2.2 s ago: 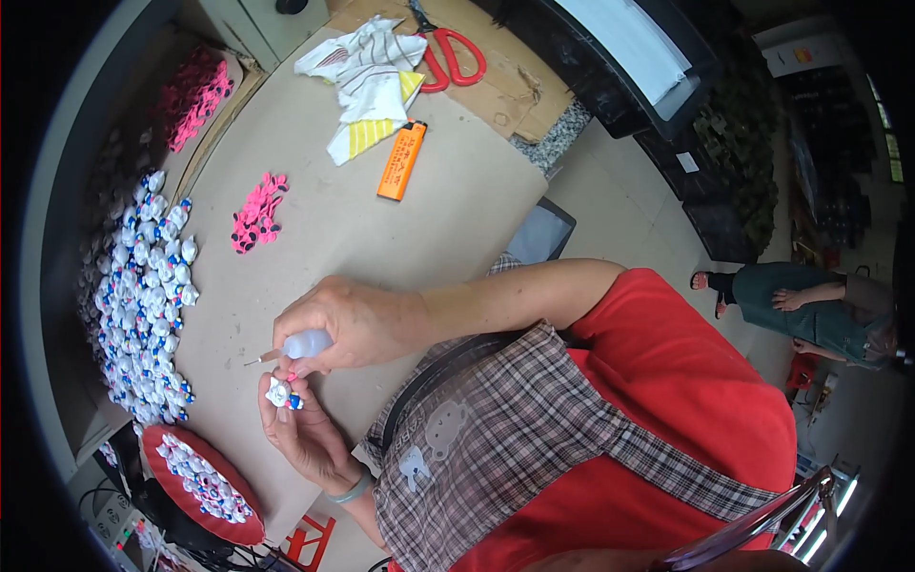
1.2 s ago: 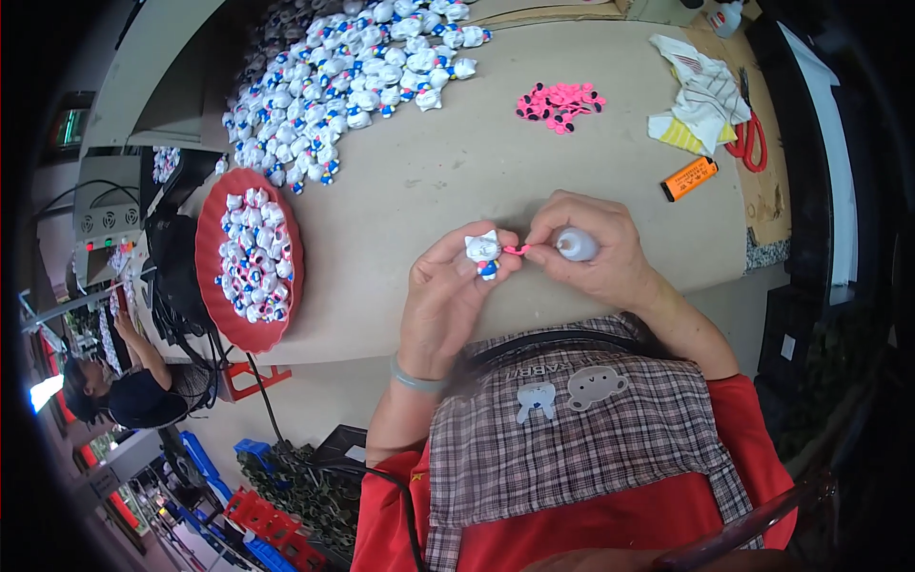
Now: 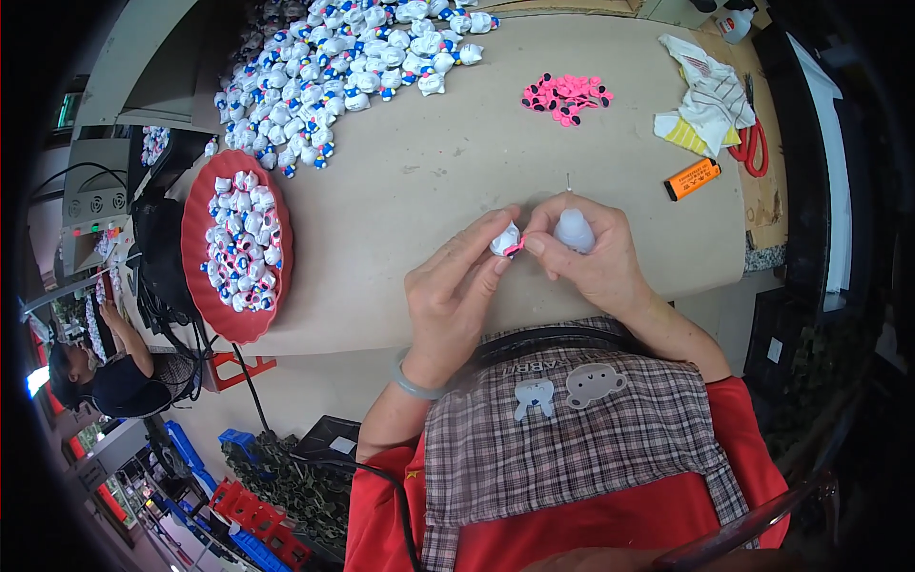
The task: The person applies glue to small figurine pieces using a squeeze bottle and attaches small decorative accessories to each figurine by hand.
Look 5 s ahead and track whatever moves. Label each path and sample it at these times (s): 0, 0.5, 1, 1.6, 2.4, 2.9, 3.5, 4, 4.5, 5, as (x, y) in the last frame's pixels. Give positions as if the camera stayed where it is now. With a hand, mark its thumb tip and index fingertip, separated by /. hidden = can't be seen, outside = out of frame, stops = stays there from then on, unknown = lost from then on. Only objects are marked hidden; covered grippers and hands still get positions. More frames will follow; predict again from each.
translucent glue squeeze bottle: (573, 229) (572, 237) (569, 239) (581, 215) (571, 220) (575, 226) (587, 220) (566, 225) (575, 194) (593, 220)
white and blue cat figurine: (505, 242) (503, 239) (505, 245) (489, 237) (432, 242) (244, 202) hidden hidden hidden hidden
white and blue cat figurine: (322, 156) (322, 156) (322, 156) (322, 156) (322, 156) (322, 156) (322, 156) (437, 223) (443, 251) (466, 248)
tiny pink sunglasses: (515, 249) (510, 248) (512, 252) (493, 240) hidden hidden hidden hidden hidden hidden
left hand: (504, 256)/(503, 215) (513, 259)/(506, 217) (512, 253)/(513, 228) (477, 244)/(485, 202) (414, 243)/(440, 207) (275, 216)/(260, 187) (351, 179)/(347, 168) (447, 222)/(450, 189) (450, 258)/(456, 214) (478, 260)/(469, 217)
right hand: (531, 240)/(533, 235) (524, 241)/(534, 239) (519, 245)/(538, 243) (536, 225)/(545, 229) (526, 230)/(535, 230) (533, 235)/(542, 238) (540, 229)/(549, 232) (558, 212)/(548, 174) (569, 195)/(571, 155) (605, 222)/(599, 167)

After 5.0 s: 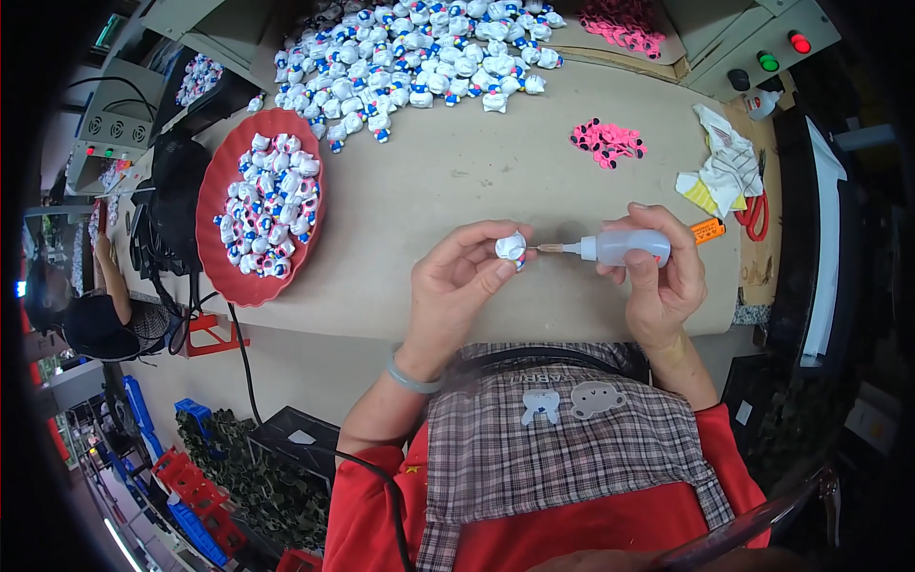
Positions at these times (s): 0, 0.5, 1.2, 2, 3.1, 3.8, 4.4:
right hand: (635, 249)/(634, 205) (615, 259)/(623, 214) unknown

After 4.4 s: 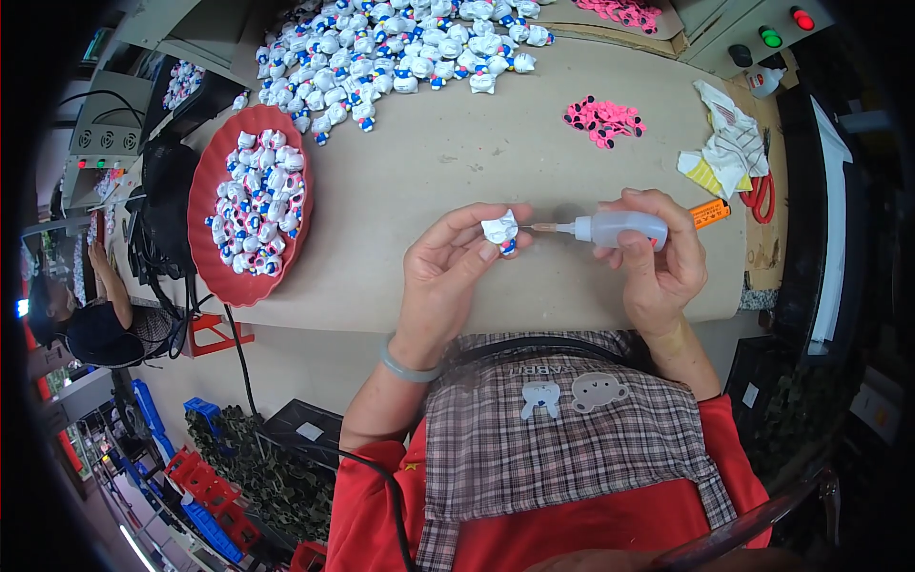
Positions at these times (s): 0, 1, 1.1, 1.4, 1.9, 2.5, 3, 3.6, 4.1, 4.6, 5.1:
translucent glue squeeze bottle: (620, 229) (672, 162) (671, 158) (668, 133) (653, 129) (659, 169) (616, 216) (604, 231) (593, 245) (585, 249) (596, 238)
white and blue cat figurine: (500, 232) (520, 239) (519, 237) (516, 239) (518, 238) (522, 236) (533, 240) (539, 244) (535, 245) (530, 248) (523, 246)
tiny pink sunglasses: hidden hidden hidden hidden hidden (608, 187) (560, 236) (546, 253) (540, 254) (536, 255) (530, 257)
left hand: (495, 244)/(501, 207) (514, 253)/(522, 217) (513, 253)/(522, 217) (510, 252)/(520, 218) (512, 252)/(522, 218) (515, 248)/(524, 212) (528, 253)/(538, 217) (535, 259)/(541, 219) (542, 262)/(546, 227) (535, 259)/(537, 234) (522, 257)/(530, 221)
right hand: (619, 233)/(626, 195) (650, 160)/(650, 147) (650, 156)/(651, 143) (658, 131)/(658, 121) (637, 136)/(647, 131) (622, 182)/(623, 177) (576, 235)/(573, 228) (563, 249)/(563, 243) (554, 252)/(561, 243) (547, 254)/(563, 248) (552, 249)/(566, 241)

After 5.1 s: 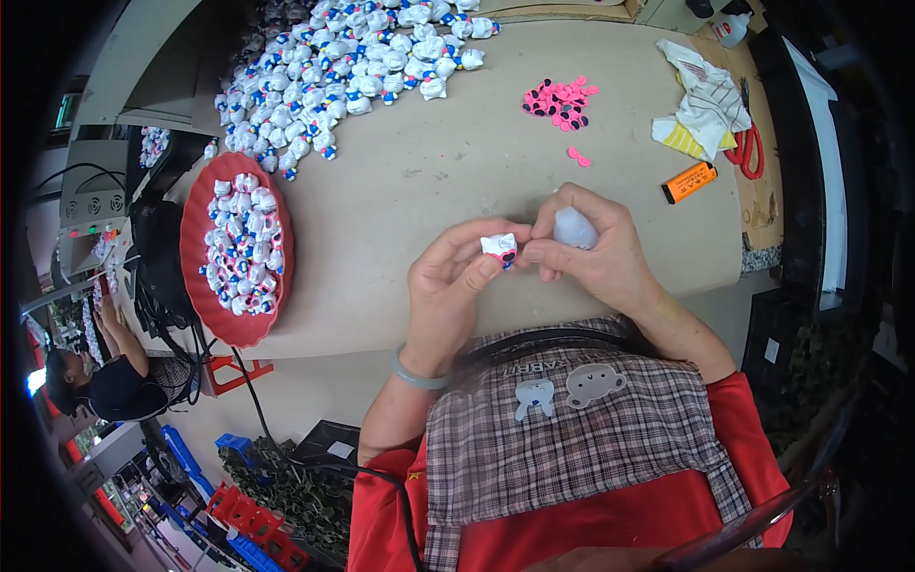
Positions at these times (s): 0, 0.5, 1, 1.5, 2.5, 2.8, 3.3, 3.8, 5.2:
translucent glue squeeze bottle: (573, 227) (597, 201) (604, 194) (605, 192) (593, 194) (603, 202) (597, 199) (582, 226) (600, 190)
white and blue cat figurine: (499, 249) (485, 245) (486, 249) (494, 250) (461, 239) (316, 234) hidden hidden hidden
white and blue cat figurine: (325, 144) (325, 144) (325, 144) (325, 144) (325, 144) (325, 144) (312, 138) (393, 175) (487, 225)
tiny pink sunglasses: (508, 259) (483, 248) (490, 255) (498, 255) hidden hidden hidden hidden hidden
left hand: (499, 260)/(503, 222) (459, 246)/(486, 213) (468, 259)/(481, 226) (475, 261)/(486, 223) (452, 244)/(462, 207) (333, 232)/(321, 211) (326, 162)/(323, 136) (405, 178)/(395, 158) (493, 238)/(489, 201)
right hand: (528, 247)/(543, 236) (573, 209)/(568, 215) (592, 194)/(581, 208) (591, 197)/(578, 209) (575, 199)/(568, 209) (589, 201)/(583, 211) (581, 200)/(578, 209) (585, 206)/(570, 193) (606, 182)/(597, 156)

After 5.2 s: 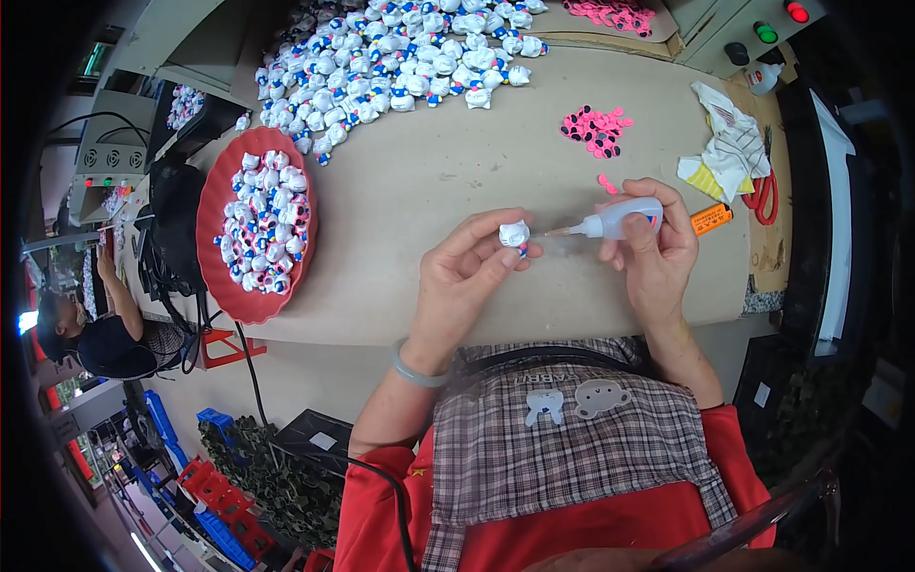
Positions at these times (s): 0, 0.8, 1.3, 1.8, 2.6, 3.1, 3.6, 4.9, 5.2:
translucent glue squeeze bottle: (625, 219) (620, 240) (616, 245) (615, 238) stops
left hand: (519, 251)/(519, 216) (518, 257)/(519, 223) (517, 254)/(518, 220) (519, 254)/(521, 222) (516, 250)/(517, 217) (512, 250)/(513, 216) (508, 251)/(514, 218) (501, 245)/(507, 215) (504, 244)/(506, 212)
right hand: (632, 212)/(625, 186) (628, 240)/(628, 204) (623, 246)/(626, 211) (623, 240)/(624, 204) (623, 238)/(624, 205) (623, 239)/(624, 205) (626, 237)/(625, 202) stops

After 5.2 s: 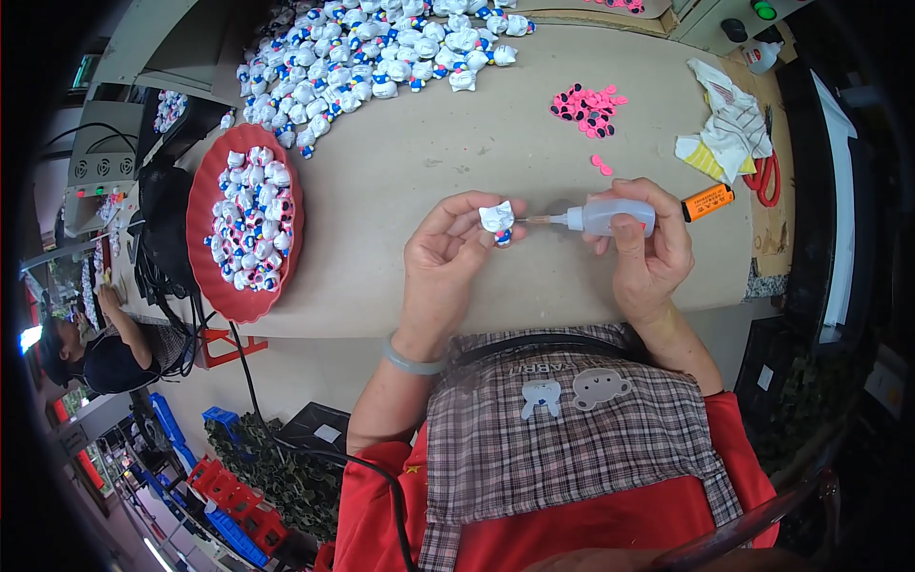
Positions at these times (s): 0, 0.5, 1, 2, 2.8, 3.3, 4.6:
translucent glue squeeze bottle: (612, 217) (655, 166) (627, 177) (633, 191) (624, 208) (615, 217) (586, 240)
white and blue cat figurine: (497, 220) (496, 223) (499, 224) (507, 227) (526, 242) (530, 232) (525, 237)
tiny pink sunglasses: (600, 164) (600, 164) (601, 167) (595, 188) (576, 224) (550, 250) (524, 249)
left hand: (494, 231)/(495, 197) (492, 231)/(494, 201) (494, 231)/(498, 202) (501, 237)/(506, 205) (517, 253)/(532, 217) (528, 252)/(530, 209) (529, 253)/(528, 223)
right hand: (618, 214)/(618, 181) (639, 176)/(646, 150) (618, 179)/(616, 161) (598, 201)/(586, 186) (587, 223)/(583, 218) (571, 243)/(582, 227) (539, 242)/(560, 234)

